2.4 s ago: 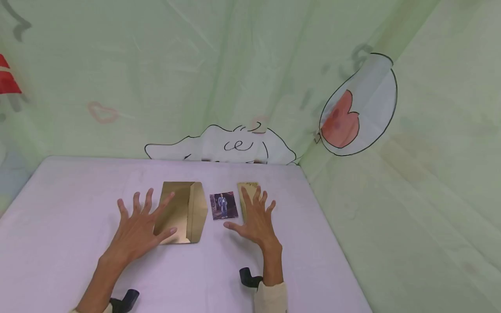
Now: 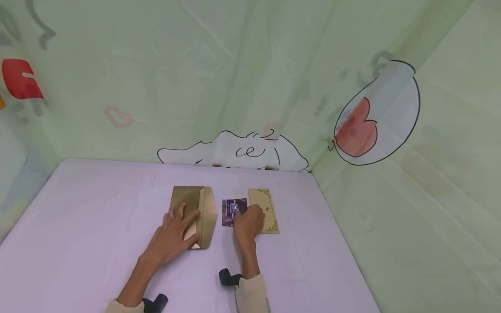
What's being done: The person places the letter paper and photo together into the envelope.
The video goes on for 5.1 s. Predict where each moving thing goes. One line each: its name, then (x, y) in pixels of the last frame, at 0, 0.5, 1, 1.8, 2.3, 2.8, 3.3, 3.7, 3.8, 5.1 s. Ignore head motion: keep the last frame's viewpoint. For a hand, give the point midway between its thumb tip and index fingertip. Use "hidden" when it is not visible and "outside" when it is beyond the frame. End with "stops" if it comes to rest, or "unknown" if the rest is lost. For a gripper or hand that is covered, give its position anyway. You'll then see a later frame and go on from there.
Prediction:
small dark photo: (234, 212) (233, 213) (224, 210) (209, 212) (200, 212) (198, 213) hidden hidden hidden hidden
right hand: (255, 210) (257, 211) (248, 208) (231, 209) (221, 209) (213, 209) (211, 211) (211, 211) (211, 211) (282, 216)

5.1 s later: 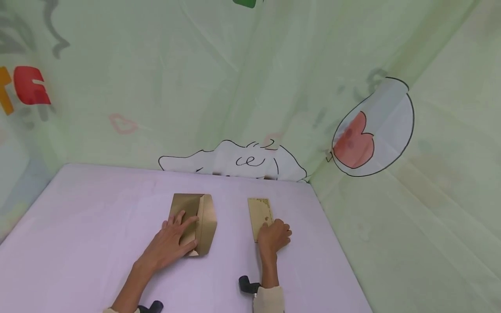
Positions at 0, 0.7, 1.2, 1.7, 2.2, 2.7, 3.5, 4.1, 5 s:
folded tan letter paper with ornate border: (261, 219) (258, 221) (256, 218) (242, 214) (220, 218) (213, 221) (210, 221) (204, 220) (199, 220)
right hand: (281, 224) (283, 225) (278, 219) (263, 217) (242, 218) (236, 221) (234, 221) (227, 220) (213, 222)

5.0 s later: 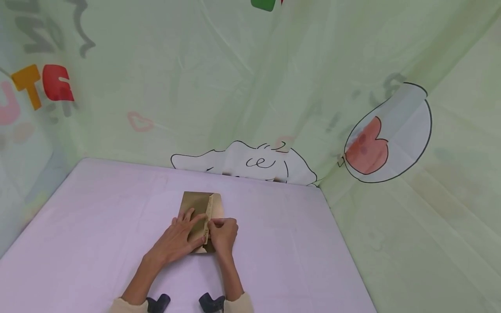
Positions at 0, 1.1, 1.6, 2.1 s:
left hand: (218, 226) (219, 228) (219, 232) (212, 218)
right hand: (222, 221) (224, 221) (254, 218) (265, 208)

